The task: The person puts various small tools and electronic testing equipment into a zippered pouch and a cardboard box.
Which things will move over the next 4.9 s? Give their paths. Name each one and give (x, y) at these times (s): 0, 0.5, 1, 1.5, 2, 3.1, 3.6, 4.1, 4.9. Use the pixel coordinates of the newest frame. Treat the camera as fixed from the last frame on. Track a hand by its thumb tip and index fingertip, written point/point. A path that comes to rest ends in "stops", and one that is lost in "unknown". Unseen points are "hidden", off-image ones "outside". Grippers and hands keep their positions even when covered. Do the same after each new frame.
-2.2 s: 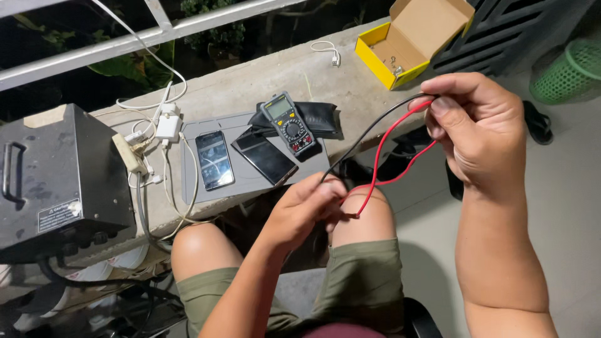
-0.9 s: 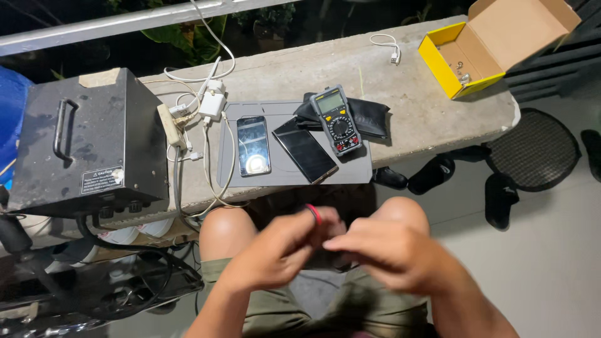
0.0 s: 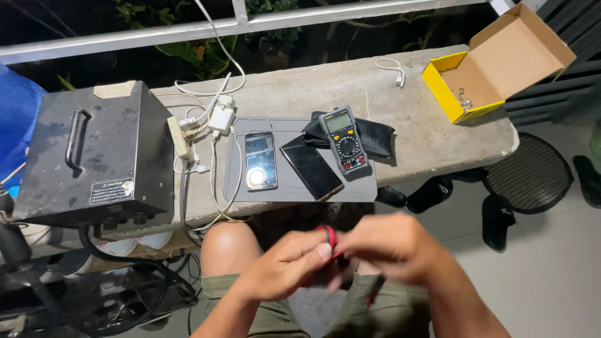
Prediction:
red and black test leads: (328, 242) (312, 197) (308, 183) (368, 225) (387, 233) (415, 178) (450, 95) (440, 166) (438, 126)
grey digital multimeter: (346, 142) (346, 142) (346, 142) (346, 142) (346, 142) (346, 142) (346, 142) (347, 136) (395, 126)
yellow cardboard box: (467, 84) (467, 84) (467, 84) (467, 84) (467, 84) (467, 84) (475, 76) (447, 129) (446, 133)
left hand: (330, 249)/(330, 269) (313, 186)/(331, 181) (307, 160)/(320, 158) (359, 198)/(364, 221) (370, 198)/(365, 220) (398, 193)/(393, 154) (426, 185)/(428, 168) (368, 137)/(321, 102) (410, 151)/(396, 86)
right hand: (353, 259)/(338, 251) (340, 212)/(330, 208) (345, 223)/(342, 217) (354, 235)/(382, 191) (384, 218)/(364, 187) (405, 162)/(390, 184) (453, 106)/(462, 99) (450, 177)/(447, 153) (448, 139)/(437, 128)

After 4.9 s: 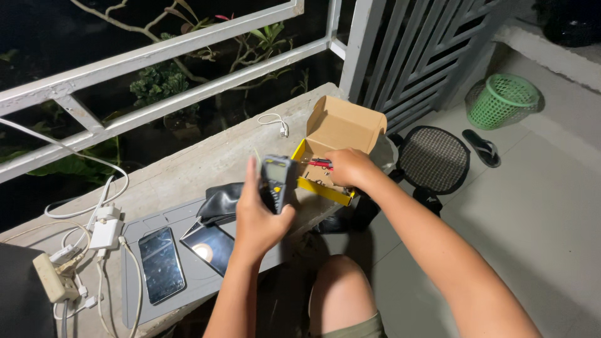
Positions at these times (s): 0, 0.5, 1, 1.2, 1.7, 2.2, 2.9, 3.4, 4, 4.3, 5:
red and black test leads: (322, 164) (322, 151) (370, 141) (366, 142) (402, 146) (395, 151) (381, 168) (354, 165) (365, 160) (357, 164) (382, 155)
grey digital multimeter: (275, 184) (300, 168) (328, 135) (342, 145) (365, 136) (360, 134) (345, 140) (333, 152) (314, 136) (337, 147) (361, 142)
yellow cardboard box: (331, 169) (332, 169) (339, 174) (339, 174) (332, 169) (330, 166) (333, 161) (333, 161) (333, 161) (333, 161) (318, 158)
left hand: (288, 208)/(252, 155) (312, 184)/(288, 147) (332, 162)/(311, 107) (329, 174)/(332, 106) (306, 171)/(302, 166) (344, 172)/(348, 172) (320, 151)/(328, 151) (323, 139)/(317, 148) (307, 147)/(297, 148) (342, 166)/(321, 161) (338, 174)/(330, 179)
right hand: (334, 173)/(324, 166) (310, 156)/(313, 161) (349, 136)/(352, 121) (347, 155)/(352, 119) (379, 137)/(389, 133) (375, 137)/(385, 139) (361, 144)/(370, 155) (344, 176)/(349, 145) (343, 151)/(346, 153) (337, 145)/(340, 157) (360, 141)/(368, 149)

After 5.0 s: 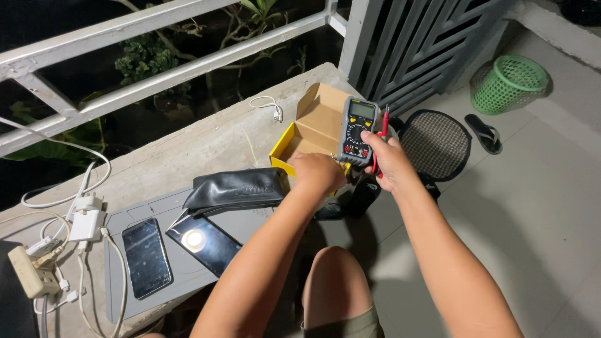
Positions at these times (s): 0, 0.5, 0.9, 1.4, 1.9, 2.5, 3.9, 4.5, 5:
red and black test leads: (380, 146) (380, 141) (333, 130) (309, 143) (348, 127) (334, 144) (309, 148) (318, 147) (317, 147)
grey digital multimeter: (358, 132) (353, 135) (316, 151) (309, 166) (301, 171) (296, 166) stops
yellow cardboard box: (310, 150) (313, 157) (315, 162) (311, 160) (313, 159) (309, 157) stops
left hand: (333, 164)/(324, 169) (314, 165)/(317, 144) (290, 174)/(288, 159) (285, 176)/(283, 142) (308, 159)/(288, 129) (316, 157)/(318, 153) (308, 143)/(314, 133) (311, 141)/(311, 134) (305, 139)/(303, 140)
right hand: (357, 130)/(366, 139) (357, 137)/(365, 141) (327, 152)/(328, 143) (316, 162)/(317, 156) (328, 109)/(324, 110) (314, 127)/(313, 113) (309, 153)/(318, 137) (328, 149)/(327, 147) (330, 150)/(326, 147)

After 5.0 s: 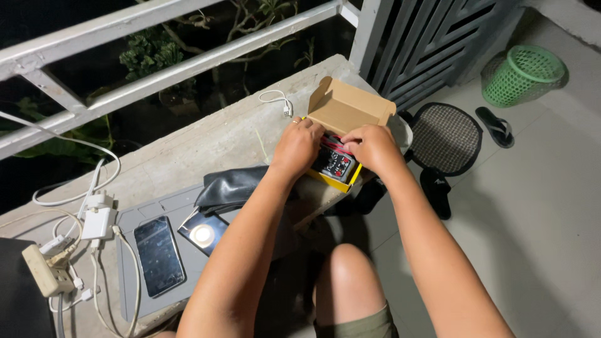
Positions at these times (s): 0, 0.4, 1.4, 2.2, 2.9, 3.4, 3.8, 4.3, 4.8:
short white USB cable: (277, 100) (277, 100) (277, 100) (277, 100) (277, 100) (277, 100) (277, 100) (265, 112) (135, 215)
left hand: (322, 135)/(320, 136) (320, 136)/(315, 117) (280, 108)/(302, 111) (321, 183)/(302, 174) (316, 180)/(307, 157) (314, 180)/(312, 166) (297, 276)/(294, 260) (256, 301)/(257, 288) (225, 323)/(226, 320)
right hand: (348, 146)/(343, 143) (332, 173)/(338, 148) (386, 119)/(381, 114) (385, 183)/(388, 167) (375, 188)/(378, 153) (374, 175)/(370, 159) (291, 134)/(288, 117) (278, 103)/(276, 101) (140, 207)/(128, 202)

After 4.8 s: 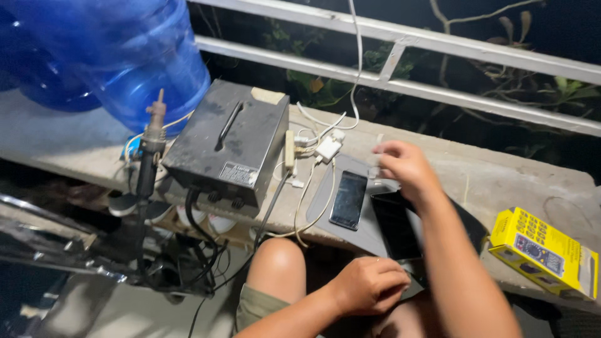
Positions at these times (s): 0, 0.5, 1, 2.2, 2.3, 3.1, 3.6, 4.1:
short white USB cable: (376, 164) (314, 173) hidden hidden hidden hidden (321, 184) (321, 184)
beige power cord with plug: (302, 150) (302, 150) (301, 150) (301, 153) (301, 153) (317, 81) (259, 209) (257, 207)
left hand: (406, 285)/(407, 283) (369, 275)/(368, 278) (284, 240)/(285, 232) (294, 170)/(282, 148) (296, 171)/(283, 148) (308, 202)/(296, 179) (227, 244)/(226, 233) (247, 245)/(246, 228)
right hand: (381, 162)/(373, 152) (318, 174)/(318, 172) (313, 149)/(300, 134) (301, 164)/(302, 158) (302, 165)/(302, 156) (320, 91)/(317, 78) (255, 210)/(246, 214) (287, 263)/(280, 256)

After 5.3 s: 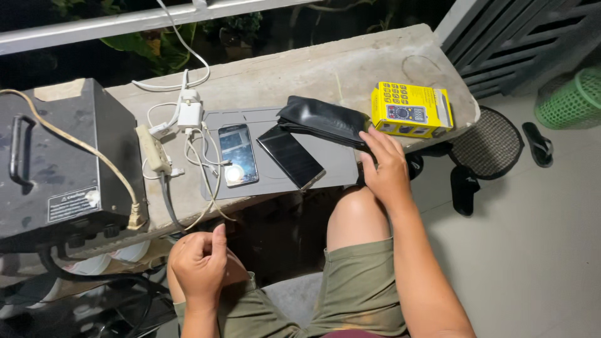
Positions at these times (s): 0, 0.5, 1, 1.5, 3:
left hand: (219, 227)/(216, 251) (235, 218)/(235, 232) (219, 229)/(218, 242) (180, 249)/(184, 262) (166, 257)/(150, 242)
right hand: (365, 154)/(362, 133) (365, 162)/(358, 151) (279, 188)/(271, 182) (213, 223)/(196, 214) (193, 239)/(181, 233)

